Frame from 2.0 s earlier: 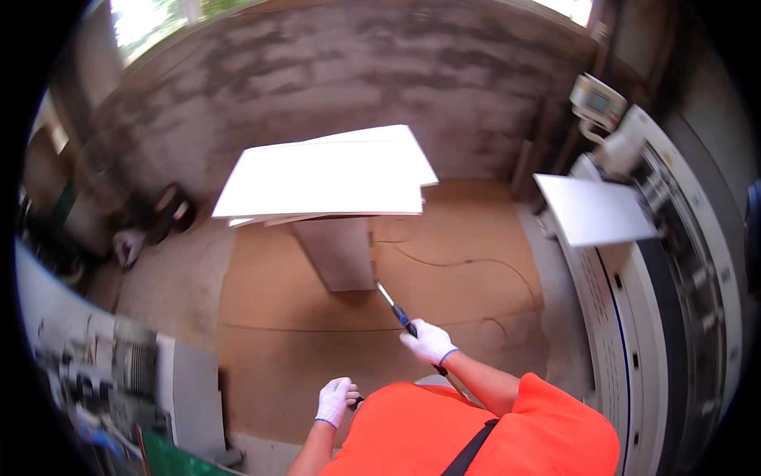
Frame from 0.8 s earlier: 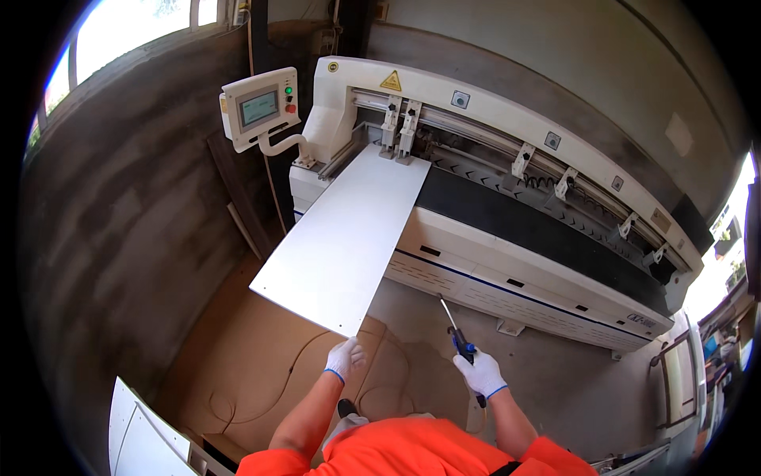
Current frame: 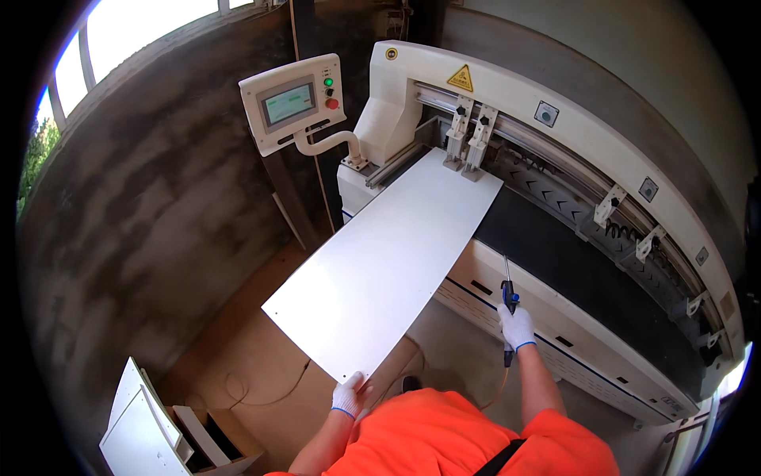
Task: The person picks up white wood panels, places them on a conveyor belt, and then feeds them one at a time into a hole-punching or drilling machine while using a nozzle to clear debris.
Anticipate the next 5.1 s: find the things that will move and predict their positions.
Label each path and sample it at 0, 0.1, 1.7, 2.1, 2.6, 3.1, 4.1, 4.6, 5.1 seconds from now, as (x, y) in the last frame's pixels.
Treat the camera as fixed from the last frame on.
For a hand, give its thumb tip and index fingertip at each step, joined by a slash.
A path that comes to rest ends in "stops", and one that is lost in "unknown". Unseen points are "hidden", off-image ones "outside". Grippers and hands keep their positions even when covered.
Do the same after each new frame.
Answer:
blue and black air blow gun: (509, 297) (509, 290) (581, 426) (519, 443) (484, 349) (445, 291) (549, 160) (528, 267) (510, 332)
long white wood panel: (386, 262) (386, 262) (480, 348) (502, 332) (437, 323) (398, 267) (433, 220) (523, 409) (523, 409)
left hand: (358, 374)/(359, 372) (358, 374)/(359, 373) (441, 370)/(438, 365) (463, 441)/(463, 434) (331, 420)/(328, 413) (333, 374)/(318, 366) (316, 357)/(302, 349) (311, 359)/(298, 354) (329, 362)/(308, 363)
right hand: (501, 307)/(505, 317) (500, 299)/(504, 310) (579, 421)/(578, 416) (518, 452)/(513, 448) (478, 357)/(478, 363) (438, 293)/(439, 301) (544, 161)/(551, 168) (528, 267)/(534, 269) (517, 336)/(521, 335)

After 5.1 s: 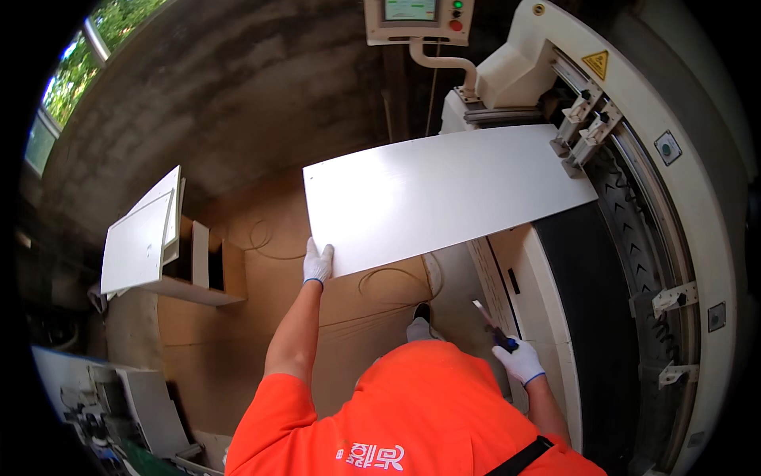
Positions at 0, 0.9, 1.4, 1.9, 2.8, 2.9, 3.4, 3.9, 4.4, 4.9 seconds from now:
blue and black air blow gun: (502, 339) (425, 343) (406, 390) (388, 431) (491, 342) (504, 337) (533, 385) (487, 402) (499, 424) (498, 373)
left hand: (335, 244)/(320, 235) (407, 460)/(410, 461) (393, 474)/(399, 473) outside (366, 460)/(371, 461) (356, 452)/(360, 453) (328, 337)/(324, 340) (344, 236)/(342, 238) stops
right hand: (504, 349)/(509, 352) (437, 355)/(438, 350) (434, 391)/(433, 380) (401, 437)/(398, 427) (476, 349)/(481, 344) (491, 344)/(494, 344) (520, 386)/(518, 389) (476, 400)/(478, 406) (489, 420)/(486, 423) (486, 373)/(485, 379)

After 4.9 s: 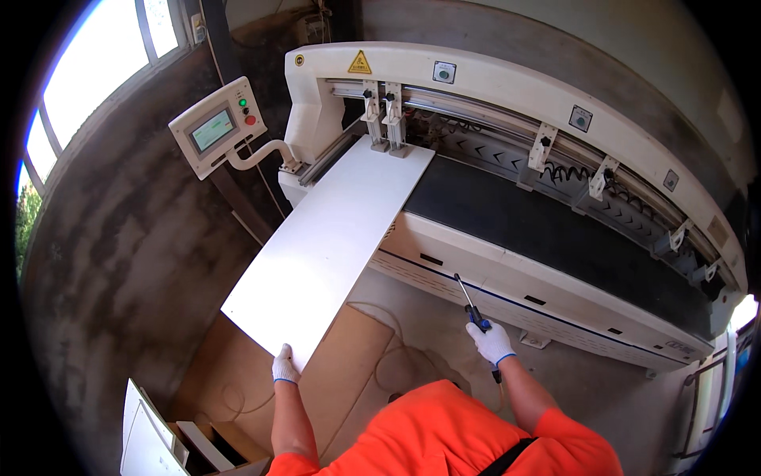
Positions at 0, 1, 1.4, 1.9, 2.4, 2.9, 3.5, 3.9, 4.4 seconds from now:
blue and black air blow gun: (477, 318) (403, 310) (520, 329) (605, 328) (607, 295) (523, 313) (305, 328) (232, 400) (254, 358)
long white wood panel: (329, 244) (362, 303) (479, 302) (607, 292) (620, 282) (619, 272) stops
white wood panel with groove: (147, 443) (147, 443) (147, 443) (147, 443) (147, 443) (147, 443) (147, 443) hidden (169, 439)
left hand: (285, 344)/(290, 343) (334, 419)/(334, 416) (342, 385)/(343, 385) (535, 287)/(529, 292) (432, 358)/(429, 360) (389, 409)/(388, 410) (212, 475)/(218, 472) (206, 466)/(205, 460) outside
right hand: (468, 325)/(475, 331) (395, 305)/(392, 313) (516, 324)/(509, 327) (611, 320)/(606, 319) (605, 289)/(600, 294) (513, 311)/(512, 317) (299, 334)/(309, 338) (228, 401)/(237, 408) (251, 363)/(259, 368)

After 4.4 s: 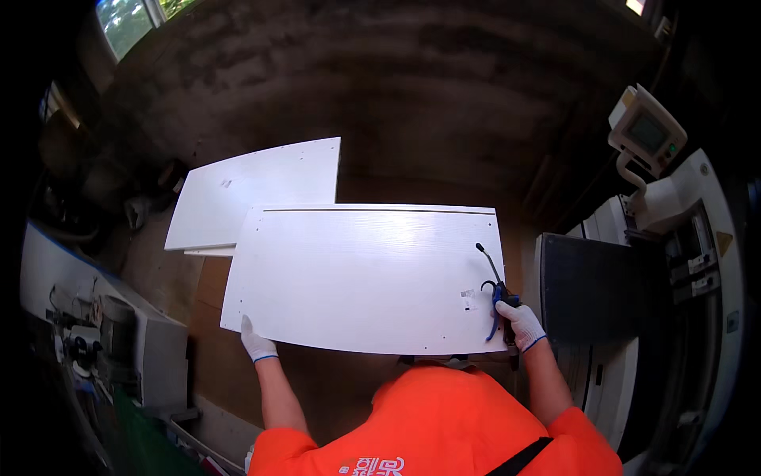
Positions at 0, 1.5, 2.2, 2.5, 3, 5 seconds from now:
blue and black air blow gun: (501, 301) (628, 335) (637, 328) (687, 340) (709, 342) (585, 311)
white wood panel with groove: (363, 280) (635, 298) (634, 290) (634, 288) (630, 292) (621, 288)
left hand: (252, 317)/(263, 306) (563, 338)/(555, 308) (572, 323)/(565, 294) (572, 320)/(566, 291) (577, 319)/(570, 290) (383, 405)/(375, 406)
right hand: (494, 301)/(491, 309) (627, 334)/(631, 334) (635, 328)/(633, 333) (685, 337)/(682, 343) (705, 341)/(703, 351) (587, 301)/(581, 309)

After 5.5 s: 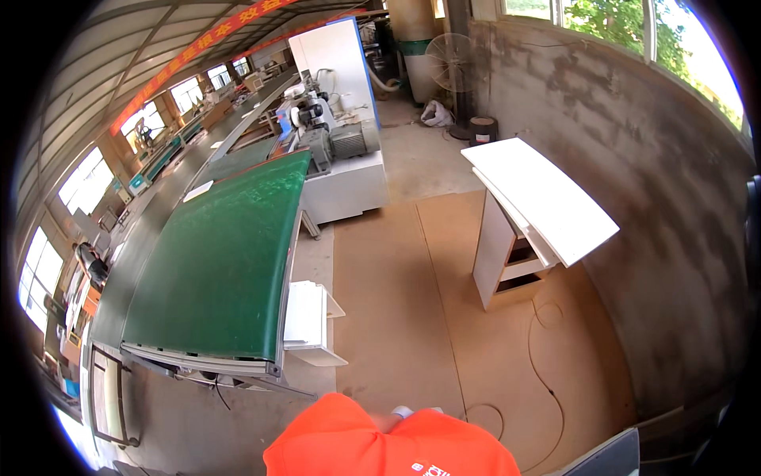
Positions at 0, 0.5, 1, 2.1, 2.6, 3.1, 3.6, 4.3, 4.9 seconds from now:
left hand: (412, 414)/(406, 415) (437, 388)/(431, 388) (453, 426)/(447, 424) outside outside outside outside outside/(546, 464) unknown

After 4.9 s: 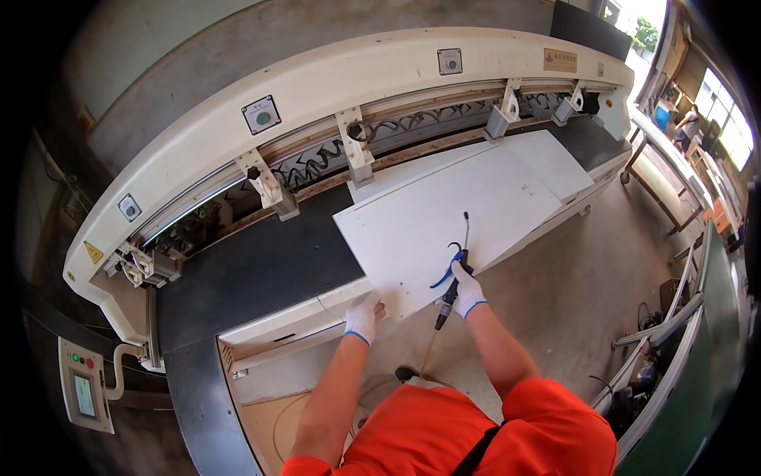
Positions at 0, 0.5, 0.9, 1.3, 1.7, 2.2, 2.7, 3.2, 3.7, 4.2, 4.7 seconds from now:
blue and black air blow gun: (457, 269) (463, 252) (377, 367) outside outside (248, 435) (235, 338) (232, 327) (223, 325) (181, 238) (202, 275)
white wood panel with groove: (449, 224) (426, 210) stops
white wood panel with center label: hidden hidden hidden hidden outside outside (214, 409) (201, 367) (198, 364) stops
left hand: (370, 295)/(373, 298) (280, 452)/(285, 452) outside outside outside outside (301, 473)/(306, 469) (272, 426)/(278, 423) (263, 422)/(267, 416) stops
right hand: (453, 261)/(450, 266) (454, 246)/(449, 257) (342, 333)/(350, 329) outside outside (250, 443)/(257, 439) (235, 349)/(244, 347) (232, 337)/(234, 325) (223, 335)/(231, 330) (177, 251)/(188, 240) (203, 287)/(213, 273)

